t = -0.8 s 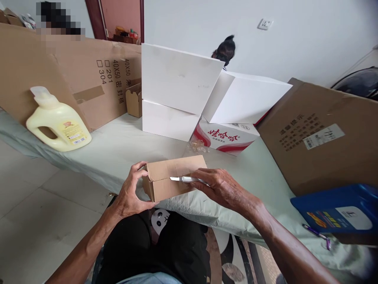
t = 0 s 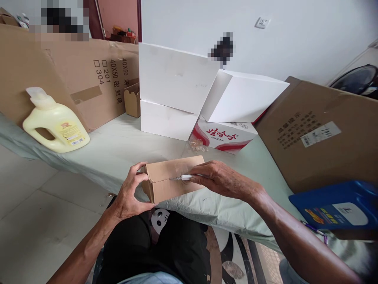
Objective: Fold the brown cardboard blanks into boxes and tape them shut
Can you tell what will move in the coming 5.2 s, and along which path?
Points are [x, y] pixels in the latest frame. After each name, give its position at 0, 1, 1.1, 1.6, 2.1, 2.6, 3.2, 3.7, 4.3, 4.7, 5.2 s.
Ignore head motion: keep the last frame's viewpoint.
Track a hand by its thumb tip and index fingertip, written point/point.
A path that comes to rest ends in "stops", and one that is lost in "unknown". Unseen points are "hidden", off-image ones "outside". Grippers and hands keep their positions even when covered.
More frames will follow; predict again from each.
white utility knife: [185, 177] [184, 177] [185, 176] [194, 174] [209, 167] [226, 180] [171, 228] [171, 228] [157, 230] [248, 217] [230, 193]
left hand: [155, 197]/[151, 177] [156, 194]/[157, 176] [156, 194]/[156, 176] [157, 193]/[159, 178] [154, 193]/[153, 179] [147, 193]/[147, 175] [150, 196]/[151, 172] [150, 193]/[148, 163] [150, 192]/[148, 164] [147, 195]/[153, 176] [143, 192]/[145, 163]
right hand: [188, 178]/[190, 181] [186, 177]/[188, 181] [187, 175]/[190, 180] [197, 173]/[209, 182] [205, 167]/[212, 173] [226, 179]/[230, 188] [218, 179]/[218, 188] [174, 226]/[177, 236] [153, 244]/[150, 236] [226, 212]/[219, 207] [236, 194]/[224, 188]

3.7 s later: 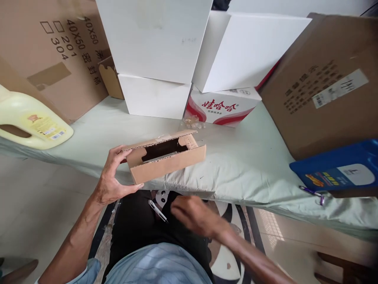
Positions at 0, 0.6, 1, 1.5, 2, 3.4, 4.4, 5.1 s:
small brown cardboard box: [166, 157] [166, 160] [167, 168] [162, 164] [163, 162] [171, 163] [169, 161] [168, 161]
white utility knife: [158, 211] [155, 212] [239, 206] [228, 169] hidden [233, 167] stops
left hand: [141, 180]/[132, 150] [141, 179]/[133, 151] [139, 182]/[140, 163] [134, 180]/[131, 151] [124, 167]/[132, 145] [125, 175]/[128, 144] [134, 174]/[125, 141] [132, 175]/[123, 142]
right hand: [171, 207]/[175, 215] [156, 222]/[152, 216] [219, 193]/[210, 188] [234, 169]/[222, 164] [207, 156]/[197, 147] [195, 175]/[198, 153] [192, 168]/[200, 145] [196, 165]/[202, 162]

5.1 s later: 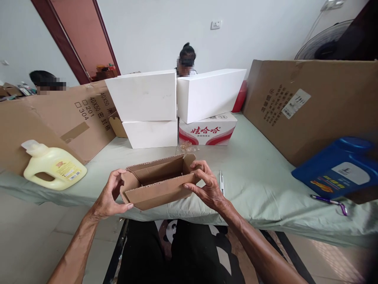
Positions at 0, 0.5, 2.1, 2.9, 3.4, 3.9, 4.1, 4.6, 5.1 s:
small brown cardboard box: [159, 183] [160, 181] [276, 108] [243, 124] [243, 124] [240, 125] stops
left hand: [133, 201]/[125, 172] [133, 203]/[126, 172] [138, 173]/[131, 164] unknown
right hand: [184, 184]/[190, 181] [187, 182]/[196, 186] [268, 159]/[269, 178] [245, 139]/[243, 139] [246, 144]/[252, 139] [220, 182]/[225, 180] [221, 182]/[220, 180] [217, 179]/[218, 179] [218, 181]/[219, 179]

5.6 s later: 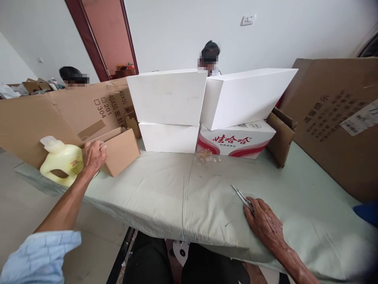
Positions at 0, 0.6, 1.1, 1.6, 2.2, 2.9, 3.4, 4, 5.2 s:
small brown cardboard box: [118, 151] [172, 226] [184, 219] [182, 209] [179, 219] [178, 212] [176, 213] [175, 208] [187, 208]
strip of clear tape: hidden [169, 224] [191, 214] [184, 199] [189, 215] [175, 186] [176, 190] [187, 211] [221, 158]
left hand: [106, 148]/[105, 147] [149, 193]/[144, 199] [161, 187]/[153, 192] [148, 198]/[146, 191] [145, 226]/[155, 191] [147, 208]/[160, 186] [165, 214]/[164, 183] [163, 220]/[167, 184] [168, 219]/[175, 191]
right hand: [246, 205]/[244, 202] [200, 230]/[213, 189] [208, 239]/[208, 186] [206, 230]/[210, 179] [208, 223]/[208, 195] [201, 201]/[201, 181] [179, 202]/[183, 192] [188, 211]/[189, 217] [226, 156]/[226, 160]

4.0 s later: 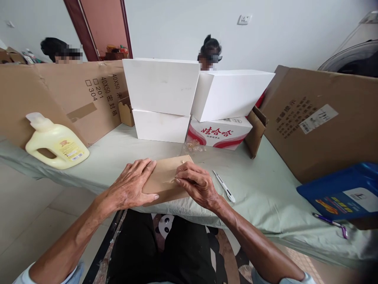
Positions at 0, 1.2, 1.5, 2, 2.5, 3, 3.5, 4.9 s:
small brown cardboard box: [165, 180] [173, 181] [171, 183] [171, 184] [172, 183] [172, 183] [173, 182] [163, 189]
strip of clear tape: [175, 179] [206, 143] [197, 147] [190, 145] [190, 145] [189, 145] hidden hidden
left hand: [154, 192]/[159, 162] [158, 191]/[166, 169] [153, 193]/[166, 171] [154, 193]/[167, 171] [155, 189]/[167, 171] [154, 190]/[167, 171] [155, 191]/[165, 170] [137, 179]/[143, 171]
right hand: [176, 179]/[176, 184] [211, 140]/[211, 145] [203, 145]/[204, 149] [193, 144]/[193, 145] [192, 144]/[192, 142] [190, 145]/[190, 144] [194, 143]/[192, 143] [191, 267]/[185, 251]

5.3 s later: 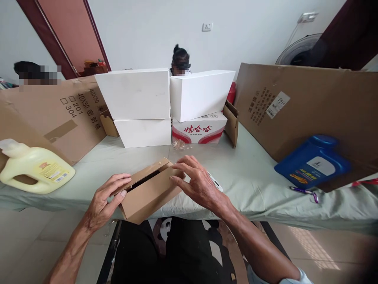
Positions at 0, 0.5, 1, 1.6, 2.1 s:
left hand: [124, 190]/[131, 181] [121, 202]/[131, 194] [123, 202]/[134, 193] [120, 183]/[124, 177] [119, 176]/[113, 167]
right hand: [171, 176]/[168, 169] [165, 180]/[163, 173] [165, 173]/[165, 179] [154, 203]/[154, 183] [163, 187]/[158, 185]

